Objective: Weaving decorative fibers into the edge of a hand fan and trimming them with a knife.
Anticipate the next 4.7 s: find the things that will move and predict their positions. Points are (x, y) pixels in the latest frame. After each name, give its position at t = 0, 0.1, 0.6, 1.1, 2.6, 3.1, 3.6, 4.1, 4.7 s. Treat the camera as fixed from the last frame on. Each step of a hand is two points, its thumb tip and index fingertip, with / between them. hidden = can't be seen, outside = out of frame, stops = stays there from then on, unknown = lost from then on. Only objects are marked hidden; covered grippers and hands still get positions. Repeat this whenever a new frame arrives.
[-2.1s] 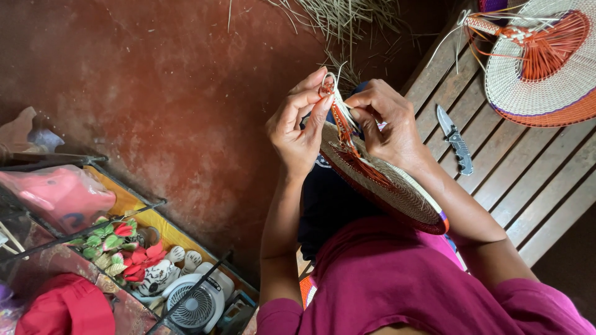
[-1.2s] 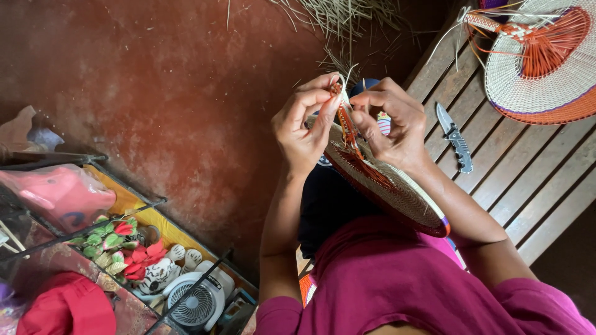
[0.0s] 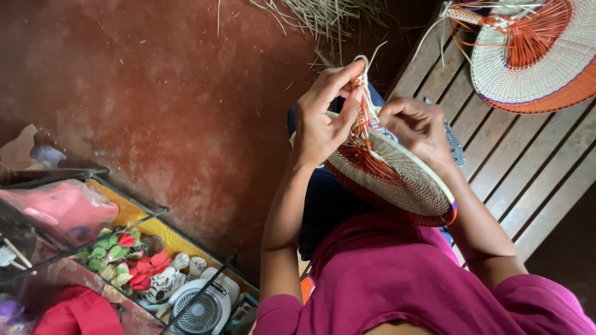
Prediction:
orange and cream woven hand fan: (382, 167) (386, 166) (395, 162) (388, 162) (384, 168) (383, 167) stops
left hand: (362, 98)/(360, 62) (372, 95)/(371, 59) (386, 93)/(386, 55) (384, 95)/(384, 60) (380, 112)/(384, 85) (378, 111)/(381, 83) (377, 111)/(382, 84) (373, 112)/(374, 83) (367, 108)/(368, 72)
right hand: (381, 122)/(379, 124) (409, 105)/(400, 102) (403, 100)/(404, 88) (393, 97)/(390, 83) (390, 100)/(401, 106) (392, 93)/(390, 100) (394, 102)/(396, 99) (388, 122)/(390, 121) (389, 110)/(389, 112)

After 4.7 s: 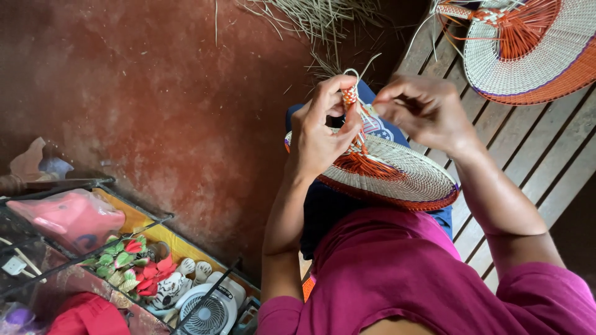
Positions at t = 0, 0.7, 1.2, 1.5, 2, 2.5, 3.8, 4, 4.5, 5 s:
left hand: (355, 108)/(353, 73) (350, 100)/(342, 61) (355, 103)/(347, 62) (355, 103)/(343, 65) (356, 106)/(346, 68) (362, 108)/(351, 68) (354, 112)/(349, 69) (356, 112)/(352, 69) (366, 111)/(363, 69) (372, 112)/(365, 72)
right hand: (378, 110)/(378, 112) (377, 103)/(381, 101) (371, 116)/(372, 117) (398, 117)/(400, 121) (375, 113)/(380, 98) (376, 111)/(377, 96) (359, 110)/(367, 115) (358, 105)/(366, 110) (374, 99)/(380, 109) (379, 101)/(383, 106)

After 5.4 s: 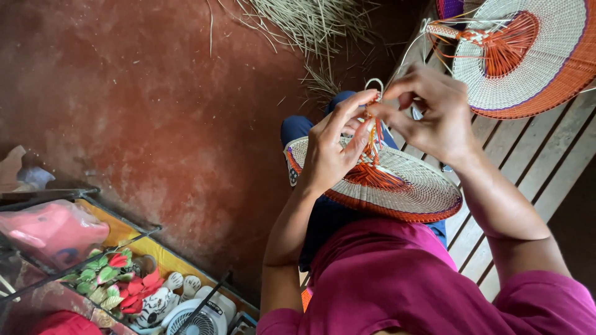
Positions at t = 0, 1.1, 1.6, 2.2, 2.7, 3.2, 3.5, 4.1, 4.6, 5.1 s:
orange and cream woven hand fan: (373, 174) (366, 178) (362, 175) (360, 174) (358, 173) (360, 173) (361, 173) (368, 178) stops
left hand: (370, 127)/(366, 91) (363, 110)/(360, 96) (355, 110)/(349, 97) (357, 113)/(355, 95) (356, 115)/(354, 96) (356, 115)/(356, 98) (354, 117)/(354, 101) (359, 124)/(357, 98) (356, 123)/(353, 94) (357, 125)/(352, 100)
right hand: (374, 110)/(387, 105) (372, 148)/(375, 152) (412, 108)/(391, 95) (376, 113)/(364, 103) (374, 114)/(363, 103) (370, 110)/(362, 102) (366, 110)/(366, 119) (374, 116)/(380, 125) (381, 116)/(378, 115) (366, 124)/(368, 116)

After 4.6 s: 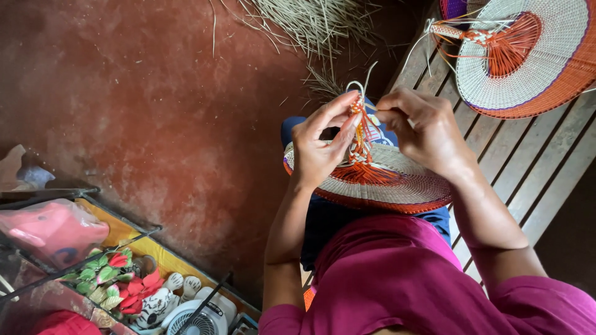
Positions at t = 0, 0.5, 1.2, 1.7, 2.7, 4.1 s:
orange and cream woven hand fan: (366, 172) (365, 174) (363, 174) (363, 174) (361, 172) (361, 151)
left hand: (357, 120)/(354, 91) (357, 122)/(353, 97) (359, 125)/(356, 101) (356, 126)/(355, 103) (343, 106)/(350, 100) (319, 85)/(315, 73)
right hand: (382, 113)/(379, 112) (366, 121)/(368, 113) (366, 127)/(373, 133) (362, 125)/(371, 134) (374, 159)/(379, 135) (426, 96)/(424, 93)

